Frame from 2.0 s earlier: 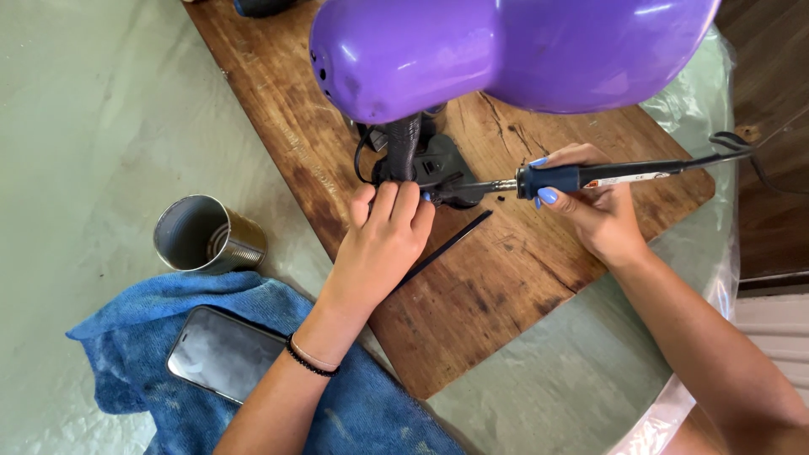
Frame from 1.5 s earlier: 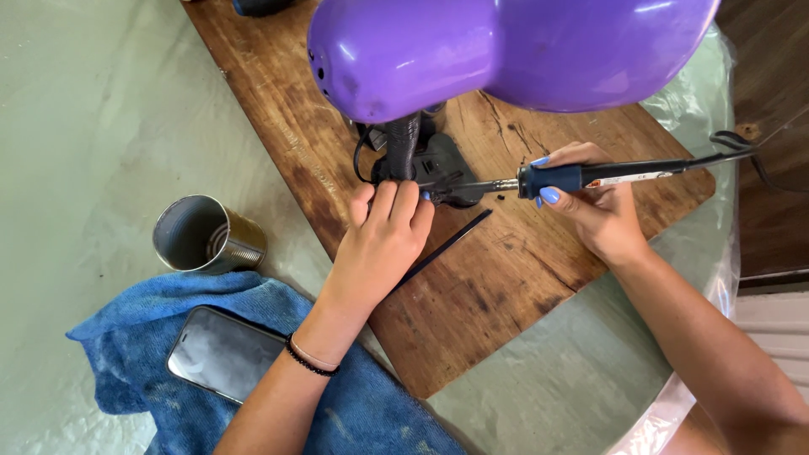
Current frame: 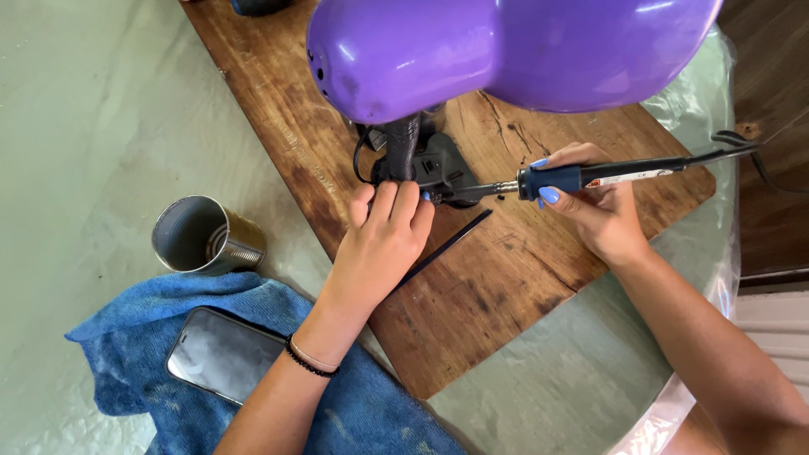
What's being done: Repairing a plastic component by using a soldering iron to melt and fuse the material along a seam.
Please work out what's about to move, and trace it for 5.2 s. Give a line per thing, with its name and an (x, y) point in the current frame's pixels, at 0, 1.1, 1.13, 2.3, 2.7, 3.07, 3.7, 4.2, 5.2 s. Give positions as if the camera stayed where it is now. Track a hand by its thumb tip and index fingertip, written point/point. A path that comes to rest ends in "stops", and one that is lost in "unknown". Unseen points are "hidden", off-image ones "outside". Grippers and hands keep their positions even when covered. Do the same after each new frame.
soldering iron with blue handle: (569, 178) (573, 176) (573, 175) (575, 175) (577, 173) (596, 161) (594, 165) (566, 185) (572, 180)
right hand: (542, 190)/(547, 165) (543, 182)/(550, 159) (544, 182)/(550, 158) (548, 181)/(554, 159) (550, 178)/(557, 158) (571, 163)/(576, 143) (570, 170)/(571, 151) (541, 196)/(548, 172) (549, 190)/(554, 164)

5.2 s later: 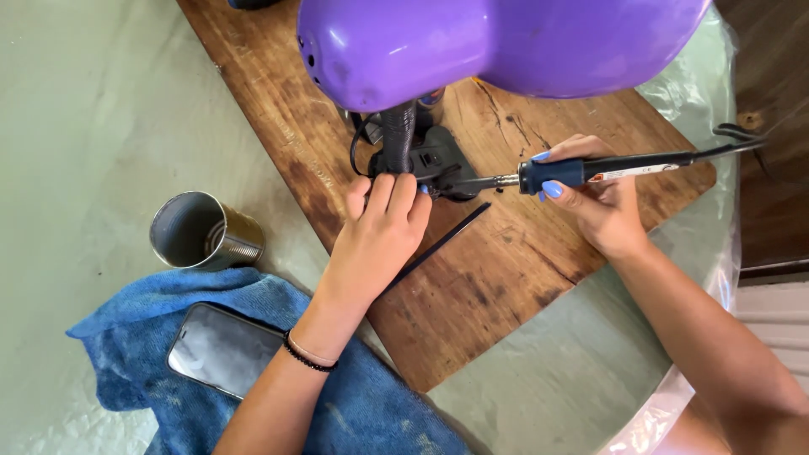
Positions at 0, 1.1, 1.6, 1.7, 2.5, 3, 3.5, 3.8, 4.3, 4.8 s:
soldering iron with blue handle: (571, 172) (569, 173) (569, 174) (569, 173) (567, 175) (569, 171) (611, 142) (611, 144) (613, 141) (615, 138)
right hand: (548, 182)/(553, 156) (544, 182)/(549, 158) (543, 185)/(549, 159) (544, 184)/(550, 159) (542, 188)/(549, 160) (542, 185)/(549, 158) (586, 149)/(588, 131) (587, 149)/(587, 132) (592, 145)/(590, 128) (592, 141)/(593, 126)

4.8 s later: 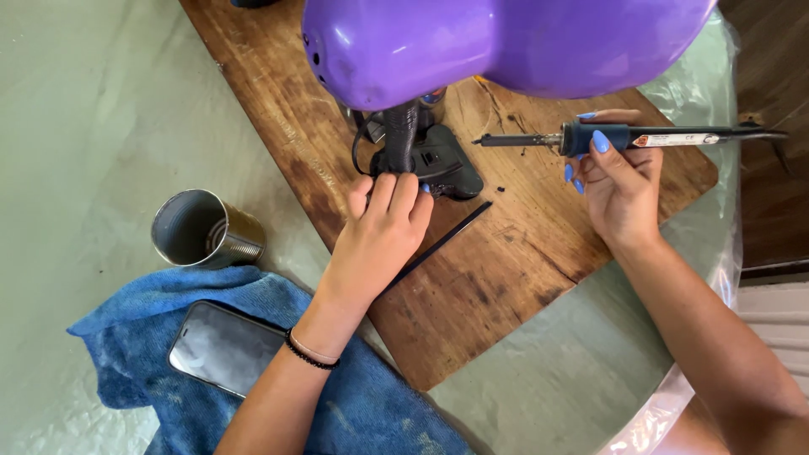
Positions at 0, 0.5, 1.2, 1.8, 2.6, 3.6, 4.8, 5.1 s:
soldering iron with blue handle: (617, 136) (616, 138) (628, 131) (666, 102) (682, 97) (576, 163) stops
right hand: (594, 139)/(595, 125) (595, 139)/(592, 125) (606, 133)/(614, 109) (690, 97)/(650, 99) (690, 88)/(669, 100) (541, 173)/(552, 146) stops

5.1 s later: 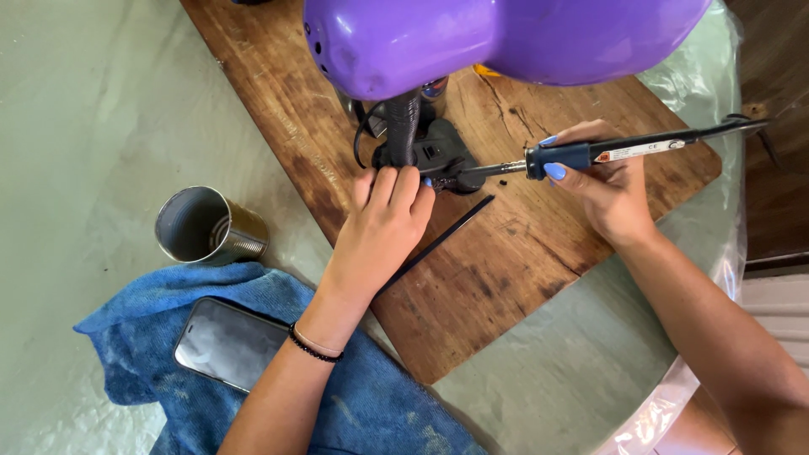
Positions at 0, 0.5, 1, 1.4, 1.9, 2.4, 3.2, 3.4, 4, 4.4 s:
soldering iron with blue handle: (578, 155) (577, 157) (578, 157) (582, 155) (577, 157) (577, 157) (578, 157) (578, 158) (606, 140) (663, 104)
right hand: (545, 165)/(555, 140) (545, 168)/(554, 142) (545, 167)/(555, 142) (545, 164)/(555, 137) (545, 169)/(557, 143) (542, 167)/(555, 141) (546, 164)/(557, 139) (546, 167)/(556, 141) (573, 148)/(581, 129) (645, 100)/(640, 103)

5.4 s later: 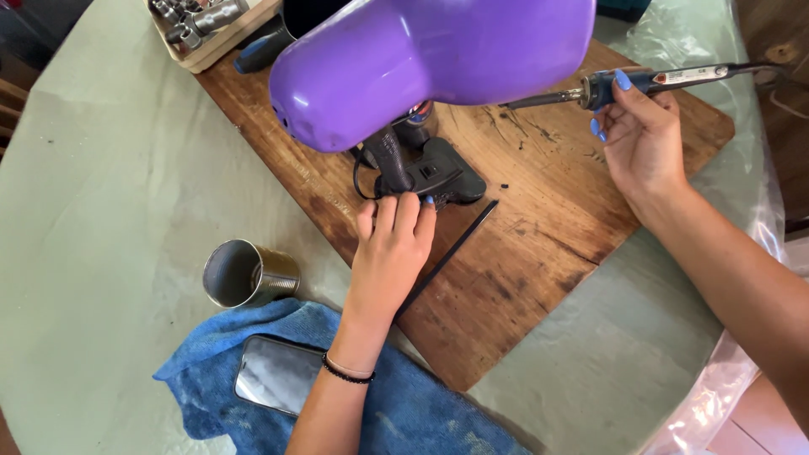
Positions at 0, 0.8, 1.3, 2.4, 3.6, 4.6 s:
soldering iron with blue handle: (635, 83) (630, 89) (596, 118) (578, 139) (569, 152) (562, 155)
right hand: (616, 80)/(615, 89) (610, 85)/(608, 105) (574, 129)/(570, 116) (557, 160)/(557, 132) (538, 173)/(542, 144) (529, 180)/(534, 147)

